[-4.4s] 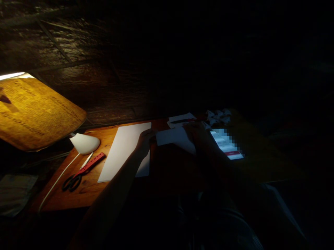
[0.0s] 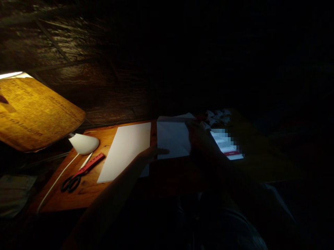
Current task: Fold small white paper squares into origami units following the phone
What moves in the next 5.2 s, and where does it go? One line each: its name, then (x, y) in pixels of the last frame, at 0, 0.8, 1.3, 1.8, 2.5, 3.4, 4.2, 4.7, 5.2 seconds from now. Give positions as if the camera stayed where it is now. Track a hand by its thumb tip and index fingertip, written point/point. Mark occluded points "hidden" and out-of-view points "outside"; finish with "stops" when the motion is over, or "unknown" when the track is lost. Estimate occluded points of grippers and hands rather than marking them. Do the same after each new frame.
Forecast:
white paper sheet: (173, 139) (175, 142) (174, 141) (175, 138) (172, 146) stops
left hand: (170, 152)/(172, 144) (169, 157)/(172, 152) (165, 137)/(166, 135) (164, 135)/(163, 134) (155, 129)/(158, 131) (158, 132)/(157, 130) (176, 154)/(175, 138) (175, 151)/(173, 137) (172, 147)/(171, 134)

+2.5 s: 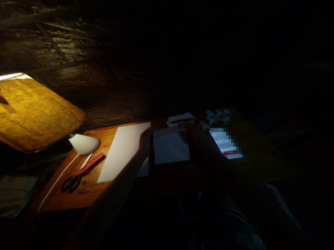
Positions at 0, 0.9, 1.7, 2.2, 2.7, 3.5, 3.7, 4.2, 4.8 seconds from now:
white paper sheet: (171, 145) (172, 146) (173, 147) (173, 147) (172, 147) (170, 146) (169, 146) (171, 146) (174, 151)
left hand: (155, 129)/(157, 131) (158, 132)/(157, 130) (176, 154)/(174, 138) (175, 151)/(173, 136) (171, 146)/(171, 134) (171, 145)/(166, 133) (171, 145)/(164, 134) (169, 145)/(164, 131) (172, 150)/(177, 139)
right hand: (181, 125)/(179, 127) (180, 129)/(179, 126) (176, 136)/(175, 133) (177, 140)/(173, 134) (176, 140)/(172, 133) (177, 139)/(179, 133) (177, 139)/(181, 132) (181, 139)/(184, 133) (181, 145)/(181, 131)

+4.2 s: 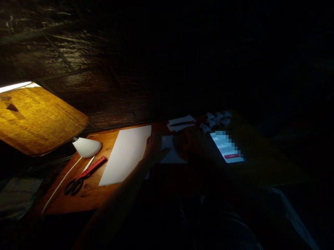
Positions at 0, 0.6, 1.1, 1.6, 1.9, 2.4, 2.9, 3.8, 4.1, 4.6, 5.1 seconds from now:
white paper sheet: (172, 149) (175, 154) (175, 154) (175, 154) (176, 154) (176, 154) (175, 154) (173, 154) (173, 154) (174, 155) (175, 156)
left hand: (170, 148)/(165, 134) (172, 153)/(177, 142) (177, 156)/(178, 141) (177, 157)/(178, 142) (177, 158)/(178, 142) (177, 158)/(177, 143) (177, 158)/(177, 145) (164, 145)/(164, 142) (160, 145)/(158, 145) (166, 148)/(165, 138) (177, 157)/(177, 146)
right hand: (181, 142)/(184, 136) (181, 148)/(182, 134) (180, 149)/(181, 135) (180, 150)/(181, 135) (179, 150)/(180, 134) (179, 150)/(176, 136) (179, 150)/(180, 140) (178, 149)/(180, 140) (178, 149)/(180, 139) (180, 144)/(182, 138) (180, 146)/(175, 139)

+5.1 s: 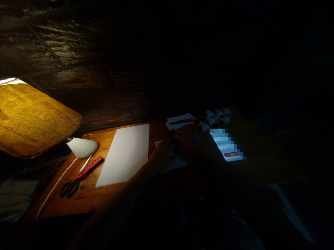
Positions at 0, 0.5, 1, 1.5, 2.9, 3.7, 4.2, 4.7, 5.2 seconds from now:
white paper sheet: (174, 155) (173, 154) (173, 154) (172, 154) (171, 152) (174, 157) (173, 163) (171, 162) (165, 154)
left hand: (176, 156)/(176, 145) (172, 151)/(170, 140) (172, 152)/(171, 138) (172, 152)/(169, 139) (159, 142)/(157, 140) (163, 142)/(165, 142) (165, 144)/(167, 144) (164, 142)/(165, 143) (158, 136)/(157, 137)
right hand: (179, 145)/(173, 138) (176, 146)/(173, 139) (175, 146)/(171, 138) (175, 146)/(172, 138) (180, 138)/(183, 137) (173, 142)/(171, 141) (171, 143)/(168, 142) (171, 141)/(170, 141) (178, 134)/(177, 135)

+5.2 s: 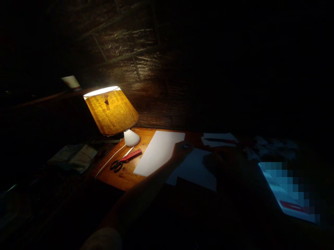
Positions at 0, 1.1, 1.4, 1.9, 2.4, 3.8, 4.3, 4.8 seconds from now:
white paper sheet: (197, 168) (201, 169) (203, 168) (205, 176) (205, 177) (209, 170) (208, 167) (206, 163)
left hand: (194, 148)/(192, 148) (194, 145)/(190, 149) (191, 146)/(189, 148) (197, 154)/(196, 155) (197, 156)/(196, 157) (191, 149)/(189, 150) (190, 147)/(188, 148) (194, 147)/(193, 144)

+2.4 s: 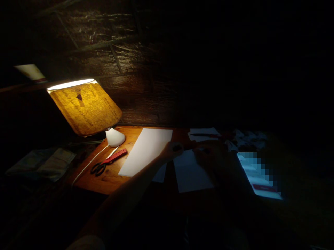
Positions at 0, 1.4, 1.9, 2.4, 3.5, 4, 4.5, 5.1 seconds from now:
white paper sheet: (192, 171) (194, 164) (194, 162) (191, 158) (182, 163) (179, 159) stops
left hand: (183, 152)/(183, 152) (178, 145)/(176, 146) (177, 143)/(175, 144) (180, 143)/(179, 141) (176, 152)/(188, 150) (190, 167)/(193, 150) (190, 164)/(194, 154) (190, 160)/(194, 153)
right hand: (197, 149)/(195, 150) (202, 145)/(201, 148) (204, 143)/(203, 149) unknown

